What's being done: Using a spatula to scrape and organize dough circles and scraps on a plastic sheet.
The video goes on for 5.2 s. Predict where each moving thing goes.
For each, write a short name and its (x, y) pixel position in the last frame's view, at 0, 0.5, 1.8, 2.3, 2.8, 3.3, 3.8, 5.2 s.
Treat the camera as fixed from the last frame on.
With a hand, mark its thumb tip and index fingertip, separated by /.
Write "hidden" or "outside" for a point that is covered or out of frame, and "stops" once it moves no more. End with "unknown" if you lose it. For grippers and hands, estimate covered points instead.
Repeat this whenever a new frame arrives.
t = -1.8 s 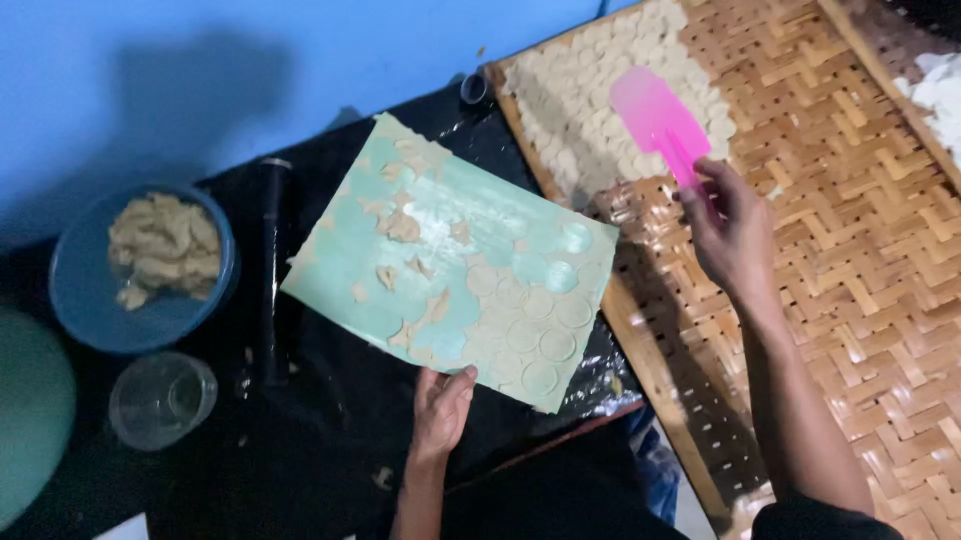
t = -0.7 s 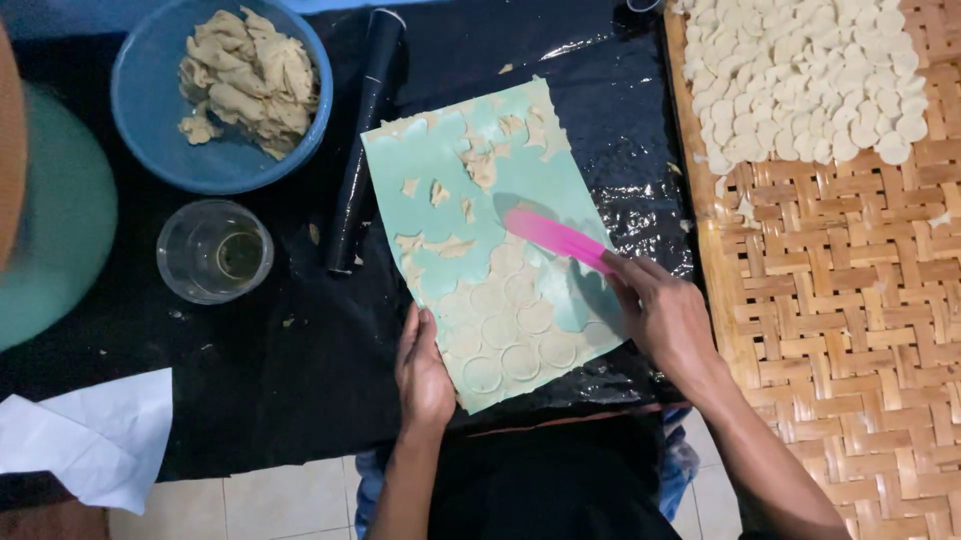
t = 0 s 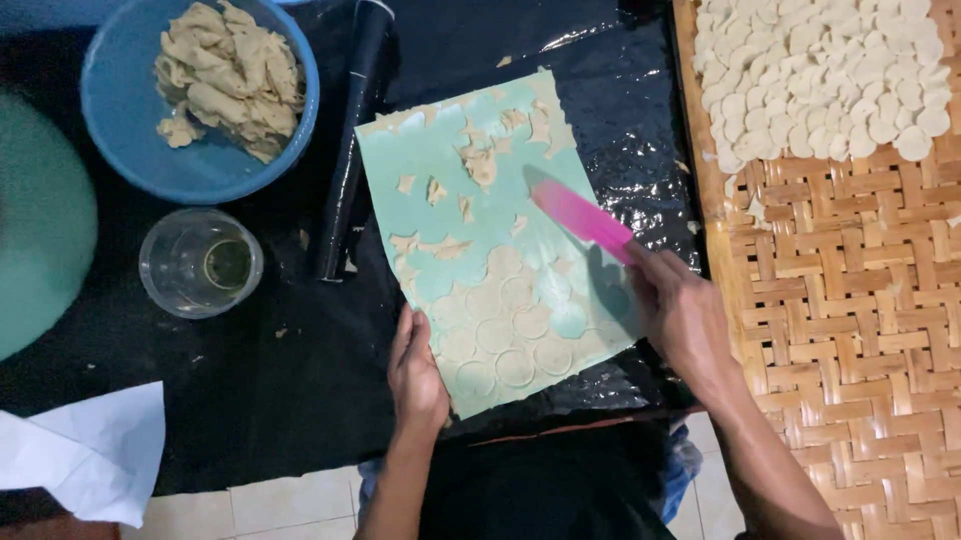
mint green plastic sheet: (493, 240) (492, 232) (507, 238) (536, 258) (550, 257) (557, 250) (550, 241) (616, 162)
pink spatula: (598, 228) (596, 278) (594, 271) (786, 255) (789, 240) (803, 248) (663, 318) (703, 286)
dough circle: (505, 262) (505, 262) (521, 245) (741, 195) (743, 179) stops
left hand: (418, 319)/(419, 295) (420, 307)/(425, 279) (428, 313)/(437, 287) (451, 316)/(464, 291) (464, 313)/(476, 286) (465, 308)/(473, 285) (467, 310)/(475, 285) (521, 255)/(522, 226)
right hand: (631, 281)/(628, 249) (628, 321)/(629, 292) (635, 315)/(623, 296) (785, 299)/(801, 289) (796, 297)/(808, 267) (794, 308)/(812, 281) (699, 365)/(703, 336) (725, 335)/(735, 313)

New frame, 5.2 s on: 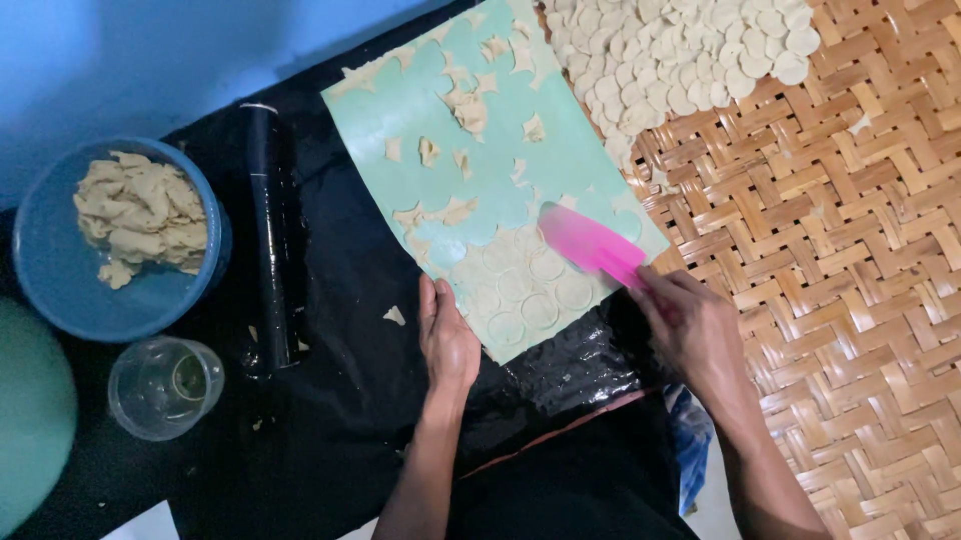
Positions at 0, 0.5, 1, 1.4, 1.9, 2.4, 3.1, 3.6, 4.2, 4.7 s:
mint green plastic sheet: (495, 172) (500, 176) (507, 177) (510, 181) (511, 181) (515, 181) (515, 173) stops
pink spatula: (607, 255) (603, 259) (607, 259) (601, 264) (693, 189) (691, 185) (589, 264) (629, 236) (591, 275) (585, 271)
dough circle: (535, 240) (535, 240) (542, 235) (541, 239) (645, 143) (644, 136) (636, 138) stops
left hand: (440, 282)/(440, 256) (442, 284)/(441, 260) (448, 281)/(448, 257) (452, 283)/(453, 257) (450, 281)/(452, 259) (452, 279)/(454, 253) stops
right hand: (639, 292)/(644, 269) (636, 300)/(631, 282) (633, 292)/(637, 274) (635, 304)/(628, 291) (704, 234)/(715, 221) (709, 231)/(711, 202) (620, 302)/(625, 281) (642, 284)/(651, 263) (618, 316)/(625, 296) (609, 310)/(616, 291)

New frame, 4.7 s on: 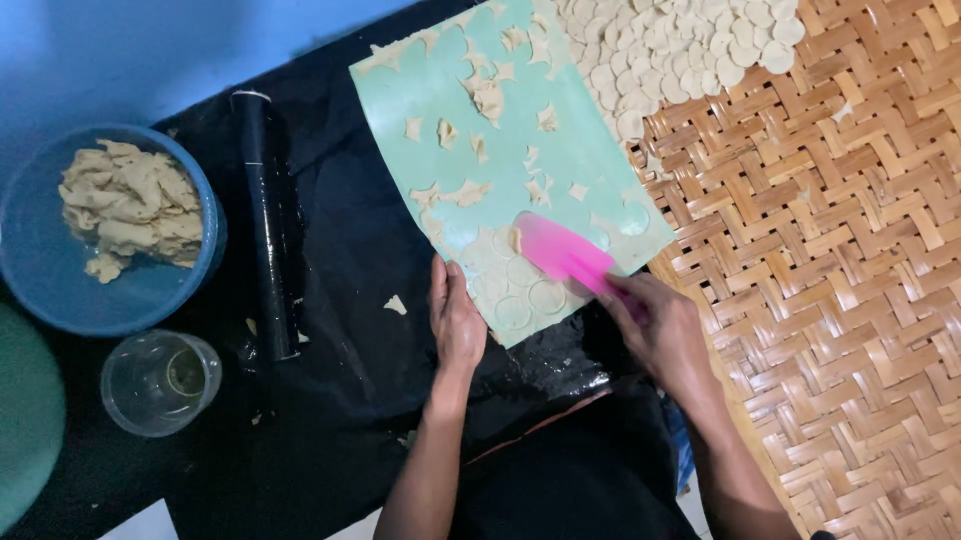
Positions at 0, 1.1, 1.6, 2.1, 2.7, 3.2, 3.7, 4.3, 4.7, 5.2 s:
pink spatula: (581, 261) (587, 262) (591, 267) (566, 274) (689, 186) (707, 159) (646, 263) (648, 270) (634, 272) (633, 256)
dough circle: (508, 241) (508, 241) (508, 241) (504, 248) (644, 142) (651, 120) stops
dough circle: hidden hidden hidden hidden (561, 253) (561, 253) (561, 253) (561, 253) (560, 252) (571, 228)
right hand: (606, 299)/(612, 280) (622, 310)/(622, 286) (618, 310)/(622, 291) (598, 310)/(598, 296) (698, 234)/(709, 225) (721, 208)/(731, 187) (673, 304)/(689, 285) (673, 313)/(686, 298) (663, 311)/(673, 293) (667, 299)/(664, 291)

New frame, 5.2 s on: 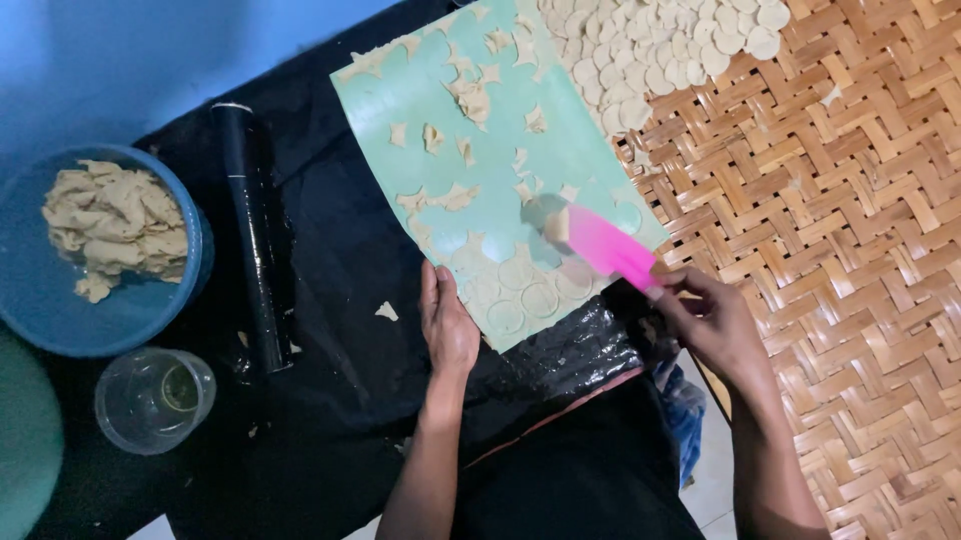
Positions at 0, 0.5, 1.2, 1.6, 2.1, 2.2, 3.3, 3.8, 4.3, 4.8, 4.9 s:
pink spatula: (620, 252) (705, 141) (637, 56) (638, 55) (638, 57) (651, 49) (649, 29) (576, 223) (545, 237) (604, 215) (571, 249)
dough circle: (557, 226) (662, 107) hidden hidden hidden hidden hidden (654, 104) stops
right hand: (655, 294)/(653, 286) (719, 181)/(734, 175) (636, 125)/(653, 122) (635, 120)/(655, 123) (643, 116)/(658, 121) (652, 114)/(661, 117) (671, 93)/(673, 77) (618, 248)/(613, 231) (594, 260)/(582, 241) (634, 254)/(641, 234) (615, 277)/(619, 257)

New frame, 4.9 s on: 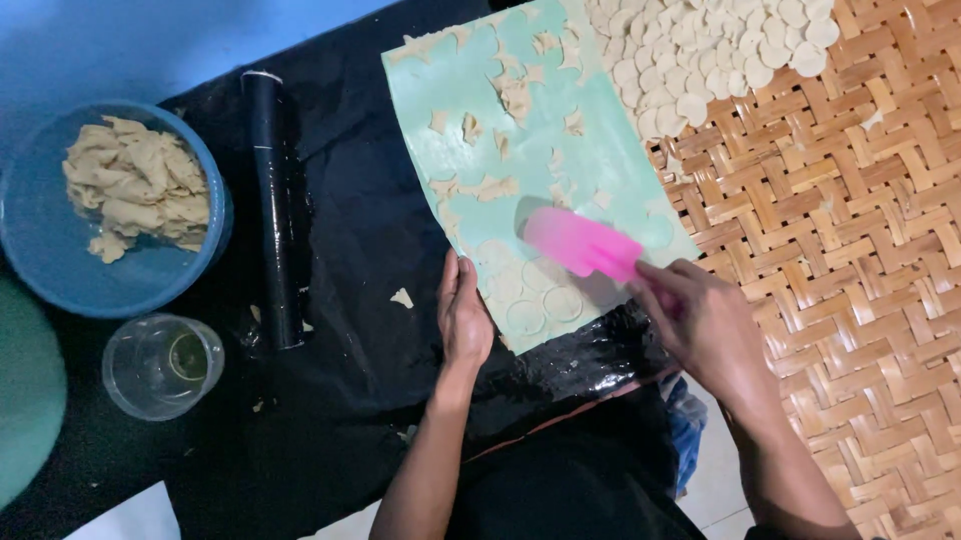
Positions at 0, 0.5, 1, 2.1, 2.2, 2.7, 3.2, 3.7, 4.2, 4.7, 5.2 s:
pink spatula: (598, 251) (583, 258) (579, 258) (767, 146) (778, 141) (637, 259) (638, 280) (651, 269) (653, 254) (635, 249) (631, 277)
dough circle: (494, 255) (494, 255) (511, 238) (731, 100) stops
right hand: (641, 283)/(645, 263) (612, 297)/(612, 276) (613, 293)/(610, 278) (787, 199)/(791, 172) (790, 205)/(799, 174) (674, 295)/(675, 271) (675, 321)/(674, 298) (689, 311)/(694, 288) (686, 302)/(691, 281) (668, 291)/(671, 271) (665, 314)/(668, 293)

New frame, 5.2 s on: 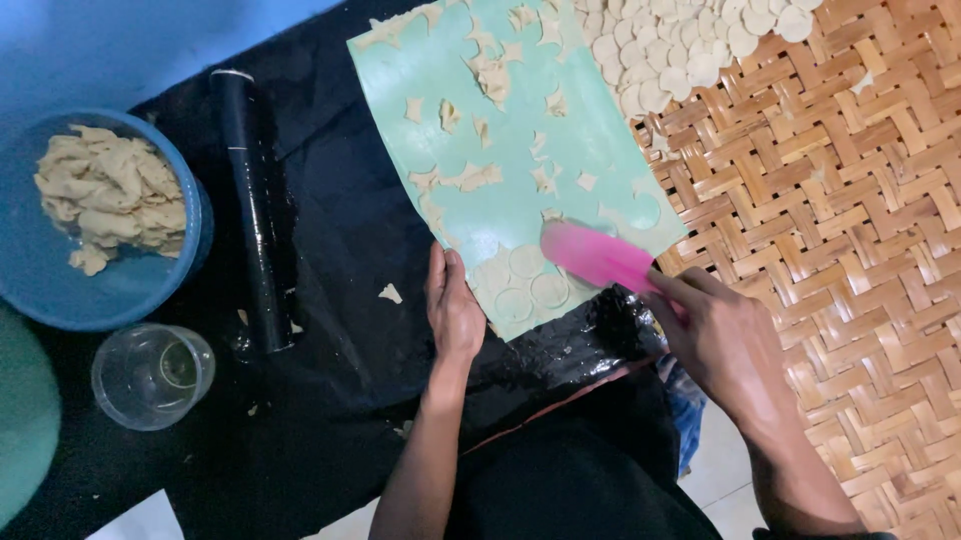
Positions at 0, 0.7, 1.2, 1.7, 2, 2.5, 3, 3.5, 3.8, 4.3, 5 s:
mint green plastic sheet: (517, 148) (515, 157) (523, 165) (531, 185) (547, 188) (573, 199) (572, 208) (530, 156) (431, 127) (402, 140) (405, 147)
pink spatula: (614, 264) (644, 231) (775, 125) (754, 141) (802, 159) (769, 210) (756, 263) (793, 196) (690, 190) (655, 187) (636, 206)
dough circle: (527, 261) (576, 208) (717, 83) (698, 106) stops
left hand: (447, 254)/(452, 228) (449, 257)/(454, 227) (451, 262)/(452, 234) (454, 266)/(461, 236) (465, 265)/(476, 238) (518, 250)/(548, 254) (490, 204)/(509, 210) (522, 259)/(543, 252) (489, 242)/(503, 236) (480, 258)/(501, 258) (468, 264)/(478, 244)
right hand: (649, 300)/(652, 279) (677, 275)/(673, 264) (788, 169)/(803, 165) (786, 211)/(783, 163) (803, 232)/(819, 189) (762, 275)/(783, 244) (733, 327)/(760, 300) (773, 263)/(791, 243) (693, 244)/(707, 220) (665, 241)/(673, 218) (651, 257)/(653, 239)

